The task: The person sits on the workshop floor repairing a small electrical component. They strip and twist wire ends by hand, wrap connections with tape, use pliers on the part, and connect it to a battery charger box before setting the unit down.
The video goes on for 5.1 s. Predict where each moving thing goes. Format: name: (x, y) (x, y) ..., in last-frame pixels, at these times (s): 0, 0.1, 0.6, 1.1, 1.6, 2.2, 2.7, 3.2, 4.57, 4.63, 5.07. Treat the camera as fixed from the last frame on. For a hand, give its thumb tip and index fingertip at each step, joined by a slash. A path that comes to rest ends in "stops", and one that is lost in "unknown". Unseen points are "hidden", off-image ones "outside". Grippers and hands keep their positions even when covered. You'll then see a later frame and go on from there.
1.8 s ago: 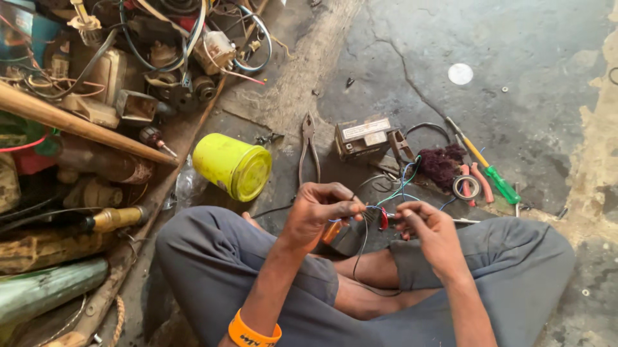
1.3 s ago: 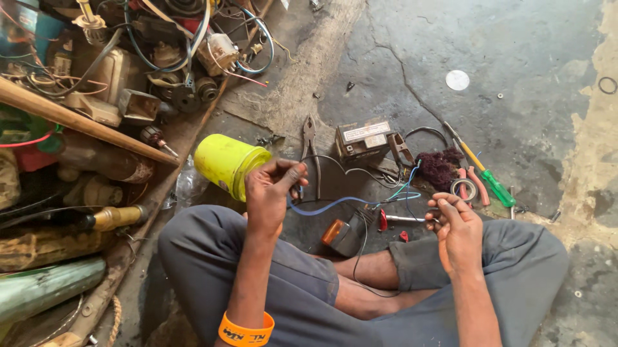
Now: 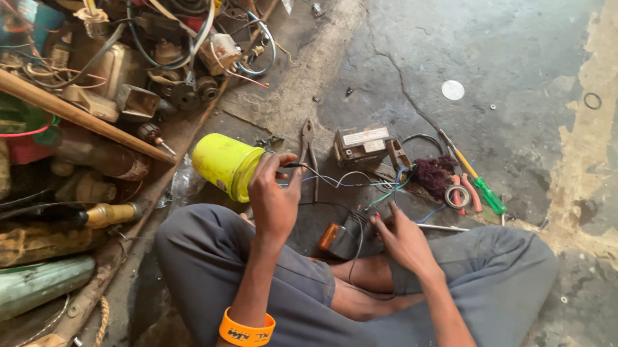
bunch of blue, green and white wires: (365, 188) (368, 191) (379, 213) (394, 207) (398, 215) (396, 213) (391, 220) (389, 223) (393, 223) stops
loose black wire: (357, 241) (363, 243) (367, 245) (323, 205) (323, 205) (323, 205) (339, 196) (335, 201) (333, 201) (329, 192) (117, 183)
left hand: (301, 170)/(296, 160) (306, 170)/(300, 160) (289, 164)/(277, 158) (293, 184)/(286, 171) (384, 250)/(396, 236) (361, 195)/(367, 189) (344, 157)/(341, 151) (343, 159)/(342, 153) (338, 154)/(344, 149) (327, 141)/(332, 135) (24, 155)/(17, 145)
right hand: (374, 220)/(390, 203) (371, 210)/(379, 197) (391, 218)/(388, 223) (362, 299)/(362, 284) (385, 302)/(375, 284) (412, 199)/(413, 192) (410, 206)/(411, 199) (407, 208)/(408, 201) (419, 208)/(418, 201) (423, 207)/(422, 200) (425, 206)/(425, 199)

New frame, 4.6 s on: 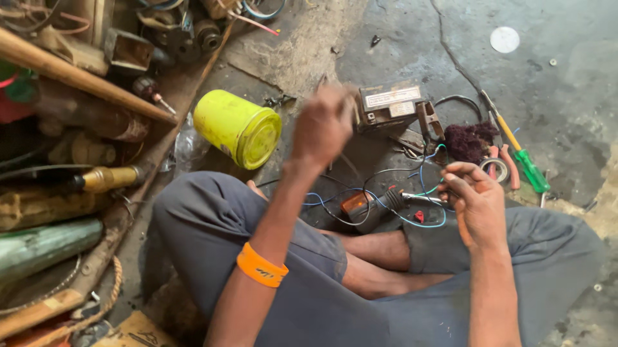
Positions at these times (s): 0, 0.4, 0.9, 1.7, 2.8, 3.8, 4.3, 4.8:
bunch of blue, green and white wires: (415, 191) (418, 195) (414, 196) (411, 191) (427, 195) (408, 197) (402, 190) (403, 197)
loose black wire: (348, 164) (113, 142) (56, 166) hidden hidden hidden hidden hidden
roll of black tape: (493, 171) (493, 171) (493, 171) (493, 171) (479, 157) hidden hidden hidden
left hand: (346, 99)/(352, 91) (3, 109)/outside (54, 158)/(45, 134) (367, 157)/(362, 149) (415, 199)/(417, 192) (401, 184)/(403, 178) (355, 116)/(361, 104) (362, 130)/(360, 127)
right hand: (450, 177)/(450, 169) (453, 176)/(453, 168) (445, 175)/(445, 167) (427, 191)/(420, 179) (477, 174)/(480, 173) (423, 171)/(413, 165) (453, 164)/(446, 161) (451, 167)/(445, 165)

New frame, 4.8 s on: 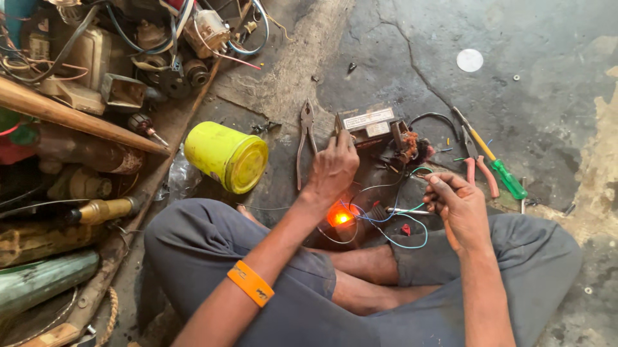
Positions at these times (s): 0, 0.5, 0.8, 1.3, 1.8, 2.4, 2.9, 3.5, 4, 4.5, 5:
red-handled pliers: (475, 165) (475, 165) (475, 165) (475, 165) (475, 165) (475, 165) (475, 165) (475, 165) (475, 165) (469, 150) (469, 156)
left hand: (347, 151)/(345, 147) (349, 143)/(351, 143) (353, 147)/(350, 152) (348, 146)/(352, 141) (341, 144)/(346, 137) (384, 198)/(382, 178) (384, 195)/(384, 190) (384, 193)/(384, 189) (388, 195)/(387, 190) (356, 141)/(356, 135) (357, 155)/(356, 152)
right hand: (434, 181)/(429, 179) (430, 181)/(423, 179) (430, 182)/(422, 180) (426, 181)/(419, 179) (421, 183)/(413, 180) (395, 207)/(393, 180) (403, 199)/(398, 193) (420, 189)/(412, 191) (402, 194)/(401, 194) (456, 140)/(473, 138) (446, 166)/(483, 144)

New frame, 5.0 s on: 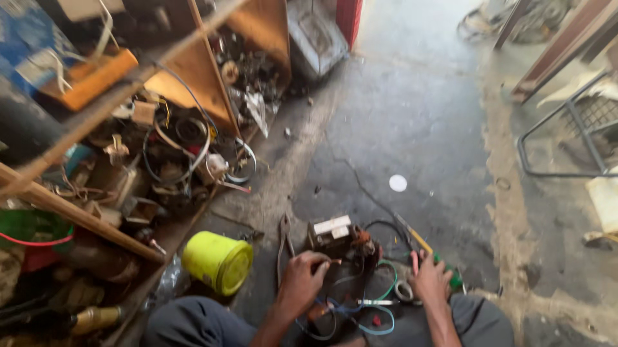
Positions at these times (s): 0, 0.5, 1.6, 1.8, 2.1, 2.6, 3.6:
bunch of blue, green and white wires: (362, 302) (363, 305) (346, 309) (350, 314) (352, 316) (346, 309) (366, 305)
red-handled pliers: (416, 258) (402, 263) (358, 291) (358, 289) (360, 287) (359, 295) (398, 293)
left hand: (327, 262)/(326, 260) (332, 267)/(330, 266) (335, 270)/(332, 271) (343, 281)/(340, 283) (348, 285)/(344, 284) (338, 264)/(349, 267) (342, 276)/(339, 268)
right hand: (404, 270)/(428, 249) (399, 268)/(391, 269) (363, 303)/(355, 308) (360, 305)/(356, 303) (361, 301)/(358, 298) (356, 298)/(355, 309) (397, 299)/(390, 291)

